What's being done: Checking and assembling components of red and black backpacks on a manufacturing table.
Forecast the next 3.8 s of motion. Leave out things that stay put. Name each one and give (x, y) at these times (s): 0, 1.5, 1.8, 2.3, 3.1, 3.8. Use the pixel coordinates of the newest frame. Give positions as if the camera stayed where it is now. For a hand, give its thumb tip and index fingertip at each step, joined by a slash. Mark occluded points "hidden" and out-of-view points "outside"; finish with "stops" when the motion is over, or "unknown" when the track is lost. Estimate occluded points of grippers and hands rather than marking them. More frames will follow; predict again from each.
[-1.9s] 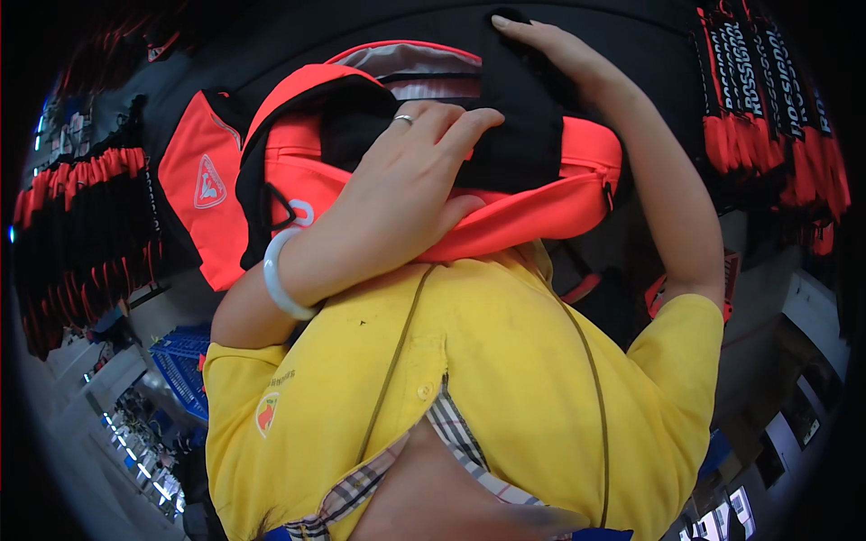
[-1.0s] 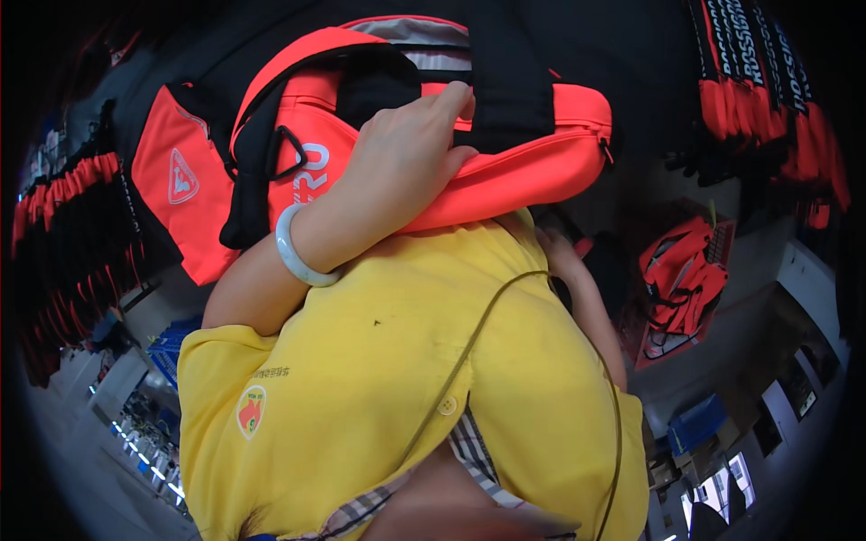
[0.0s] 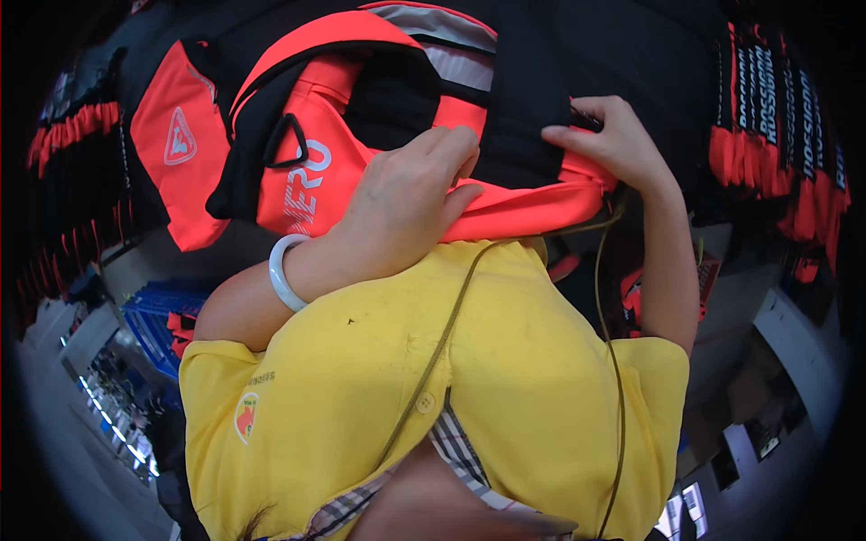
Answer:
red and black HERO backpack: (413, 149) (385, 137) (385, 139) (381, 140) (392, 147) (409, 145)
small black thread snips: (585, 122) (499, 125) (493, 128) (515, 128) (556, 188) (582, 160)
left hand: (466, 188)/(459, 165) (457, 119)/(446, 111) (458, 120)/(449, 112) (449, 117)/(443, 111) (220, 214)/(235, 206) (481, 157)/(472, 126)
right hand: (548, 127)/(570, 118) (501, 134)/(523, 119) (495, 136)/(509, 120) (509, 137)/(536, 124) (564, 200)/(554, 182) (568, 174)/(576, 151)

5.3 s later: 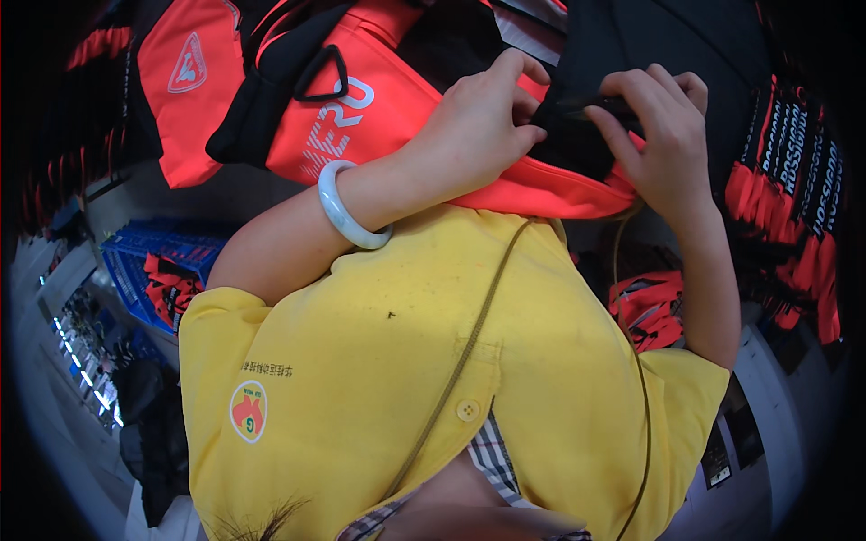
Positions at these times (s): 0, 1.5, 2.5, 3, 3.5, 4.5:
red and black HERO backpack: (440, 115) (445, 103) (446, 95) (442, 94) (460, 99) (458, 98)
small black thread snips: (598, 110) (710, 106) (612, 125) (663, 131) (688, 168) (680, 172)
left hand: (535, 128)/(536, 81) (549, 134)/(545, 89) (562, 102)/(558, 88) (556, 88)/(547, 79) (549, 82)/(538, 75) (272, 39)/(311, 16)
right hand: (601, 107)/(617, 94) (701, 48)/(692, 106) (599, 134)/(632, 125) (645, 133)/(666, 132) (688, 166)/(702, 169) (667, 156)/(658, 148)

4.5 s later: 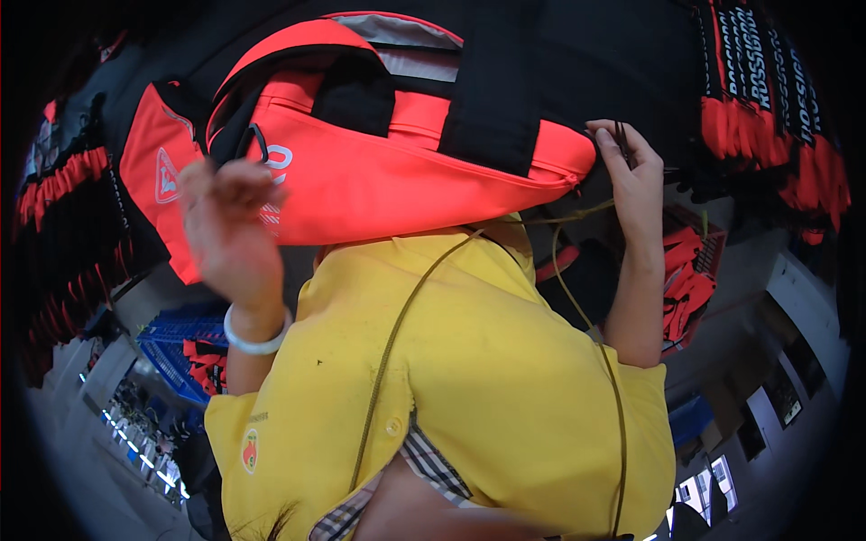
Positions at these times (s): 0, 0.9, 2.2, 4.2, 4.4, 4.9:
red and black HERO backpack: (392, 149) (392, 149) (392, 149) hidden outside (412, 11)
left hand: (191, 195)/(211, 163) (180, 257)/(178, 252) (213, 128)/(209, 74) unknown
right hand: (602, 130)/(591, 125) (599, 123)/(589, 121) (545, 51)/(543, 36) unknown

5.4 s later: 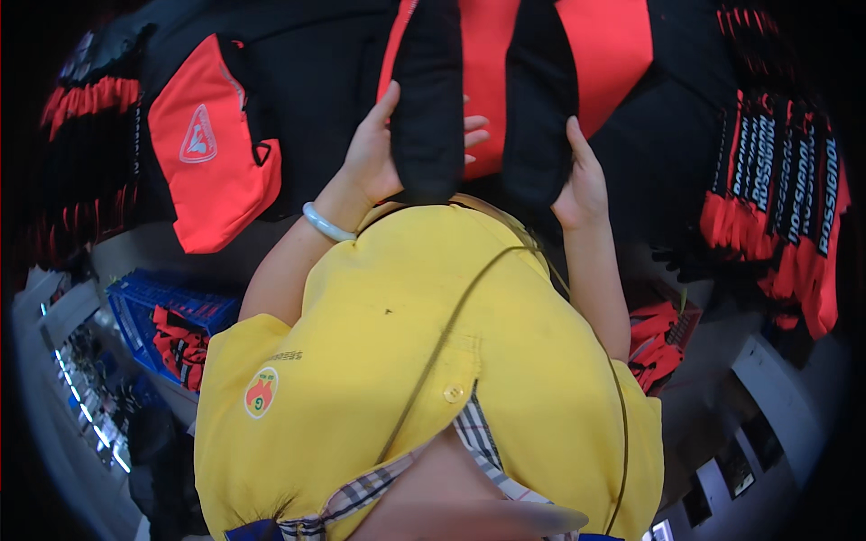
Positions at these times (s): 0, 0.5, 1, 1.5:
red and black HERO backpack: (501, 74) (501, 64) (494, 76) (472, 81)
left hand: (391, 78)/(464, 98) (382, 85)/(459, 99) (388, 179)/(374, 162) (363, 142)/(351, 135)
right hand: (575, 121)/(539, 108) (555, 124)/(514, 115) (570, 170)/(574, 162) (598, 105)/(589, 110)

